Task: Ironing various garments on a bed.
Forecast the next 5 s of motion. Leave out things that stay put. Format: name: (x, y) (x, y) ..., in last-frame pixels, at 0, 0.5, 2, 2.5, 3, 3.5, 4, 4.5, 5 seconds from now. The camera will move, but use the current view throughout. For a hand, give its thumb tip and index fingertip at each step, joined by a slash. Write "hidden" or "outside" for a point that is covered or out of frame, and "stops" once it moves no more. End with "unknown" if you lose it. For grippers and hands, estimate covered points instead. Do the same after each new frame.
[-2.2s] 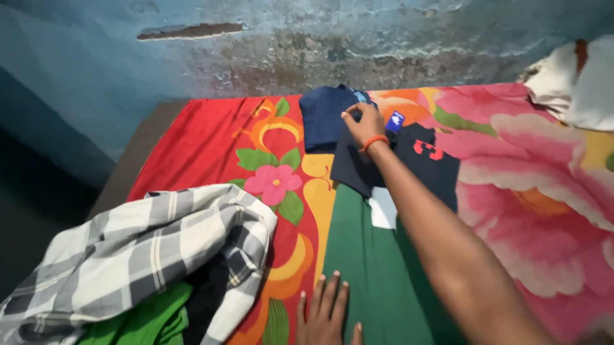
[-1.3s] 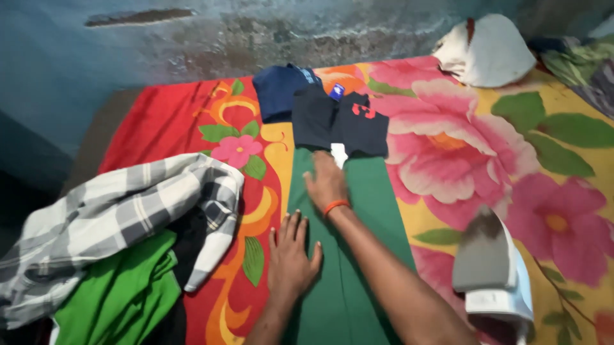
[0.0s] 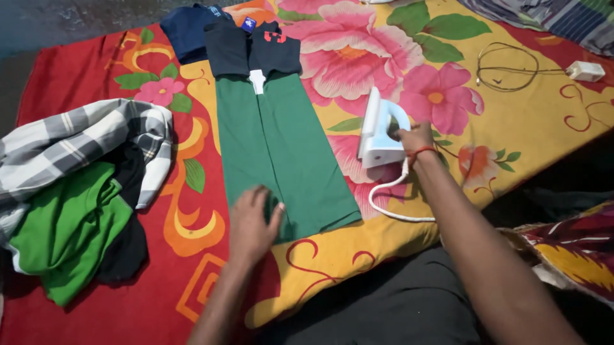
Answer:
white and blue iron: (383, 132) (294, 168) (308, 157) (308, 157) (308, 157) (308, 132) (297, 108) (285, 110) (242, 111)
left hand: (283, 208)/(267, 190) (239, 170)/(227, 156) (252, 172)/(241, 157) (267, 123)/(256, 107) (273, 128)/(261, 114) (272, 128)/(261, 117) (269, 127)/(259, 116) (248, 136)/(243, 123) (228, 164)/(221, 153)
right hand: (397, 134)/(407, 129) (292, 158)/(298, 135) (406, 285)/(406, 281) unknown

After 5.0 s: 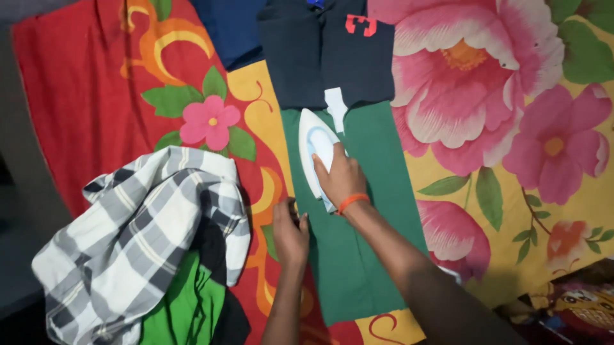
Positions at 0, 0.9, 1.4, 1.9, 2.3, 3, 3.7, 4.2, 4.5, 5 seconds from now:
white and blue iron: (320, 156) (314, 159) (318, 204) (327, 288) (325, 205) (316, 157) (319, 195) (322, 194) (317, 137) (317, 145)
left hand: (302, 214)/(291, 199) (293, 205)/(290, 204) (287, 200)/(288, 201) (289, 200)/(287, 203) (293, 206)/(287, 204) stops
right hand: (314, 162)/(333, 156) (308, 164)/(326, 158) (311, 218)/(329, 211) (323, 306)/(339, 286) (318, 216)/(336, 212) (312, 168)/(330, 162) (312, 193)/(330, 185) (318, 194)/(336, 185) (312, 138)/(332, 130) (311, 146)/(330, 141)

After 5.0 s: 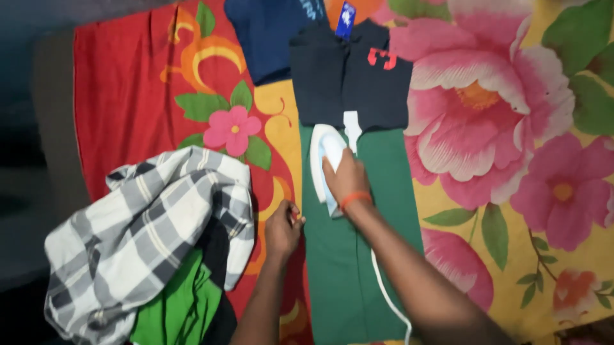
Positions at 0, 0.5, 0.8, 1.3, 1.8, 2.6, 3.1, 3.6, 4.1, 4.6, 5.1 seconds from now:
white and blue iron: (329, 165) (326, 275) (334, 323) (487, 201) (489, 210) (489, 210) (489, 210) (489, 210) (489, 210) (489, 210) (476, 205)
left hand: (301, 220)/(292, 214) (293, 214)/(294, 215) (296, 229)/(292, 220) (304, 249)/(298, 238) (302, 243)/(293, 240) (314, 320)/(308, 307) (283, 199)/(292, 207) (299, 198)/(288, 196) (302, 236)/(293, 238) (322, 252)/(313, 257) (364, 232)/(355, 203)
right hand: (324, 165)/(341, 163) (317, 290)/(335, 282) (347, 331)/(356, 319) (515, 202)/(503, 206) (428, 223)/(441, 210) (413, 314)/(417, 310) (421, 194)/(414, 204) (402, 189)/(413, 184) (393, 241)/(398, 239) (433, 251)/(443, 251) (496, 211)/(502, 213)

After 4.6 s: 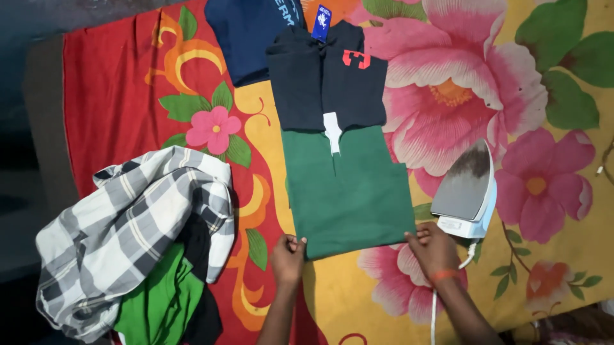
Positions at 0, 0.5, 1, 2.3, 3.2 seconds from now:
white and blue iron: (466, 193) (459, 193) (381, 213) (388, 210) (387, 207)
left hand: (304, 238)/(296, 242) (342, 216)/(333, 188) (341, 203)/(336, 176) stops
right hand: (411, 235)/(421, 235) (478, 197)/(484, 200) (394, 220)/(401, 198) (385, 217)/(394, 192) (386, 217)/(393, 194)

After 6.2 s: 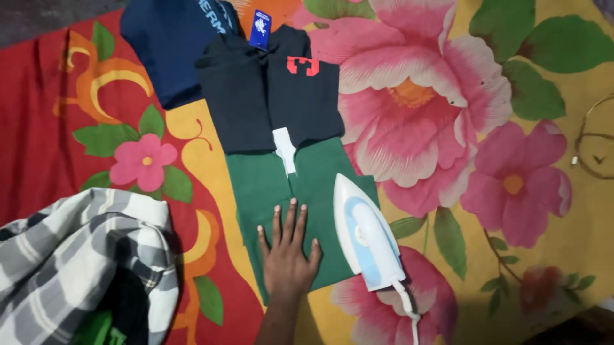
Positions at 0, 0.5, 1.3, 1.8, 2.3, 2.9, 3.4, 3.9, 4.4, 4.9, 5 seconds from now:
white and blue iron: (367, 234) (367, 234) (346, 228) (342, 222) (328, 245) (263, 272) (246, 263) (258, 273) (308, 256) (332, 221) (337, 213)
left hand: (311, 243)/(298, 206) (305, 243)/(292, 208) (302, 241)/(290, 207) (301, 241)/(289, 208) (289, 262)/(275, 222) (230, 238)/(221, 235) (219, 222)/(219, 224) (227, 229)/(217, 227) (280, 241)/(271, 215) (290, 241)/(272, 208) (289, 241)/(272, 208)

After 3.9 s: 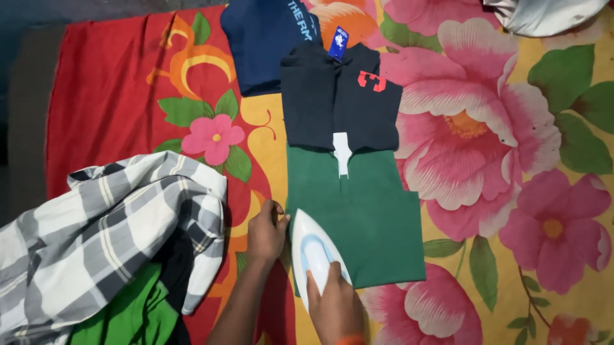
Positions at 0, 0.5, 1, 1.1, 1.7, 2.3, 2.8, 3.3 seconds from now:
white and blue iron: (319, 259) (361, 256) (390, 228) (396, 221) (406, 252) (372, 244) (384, 221) (416, 223)
left hand: (287, 216)/(278, 213) (336, 237)/(332, 211) (345, 239)/(335, 205) stops
right hand: (308, 274)/(332, 265) (363, 275)/(386, 261) (388, 238)/(411, 238) (395, 229)/(416, 234) (409, 263)/(423, 264) (369, 259)/(389, 256) (385, 232)/(405, 237) (420, 226)/(437, 231)

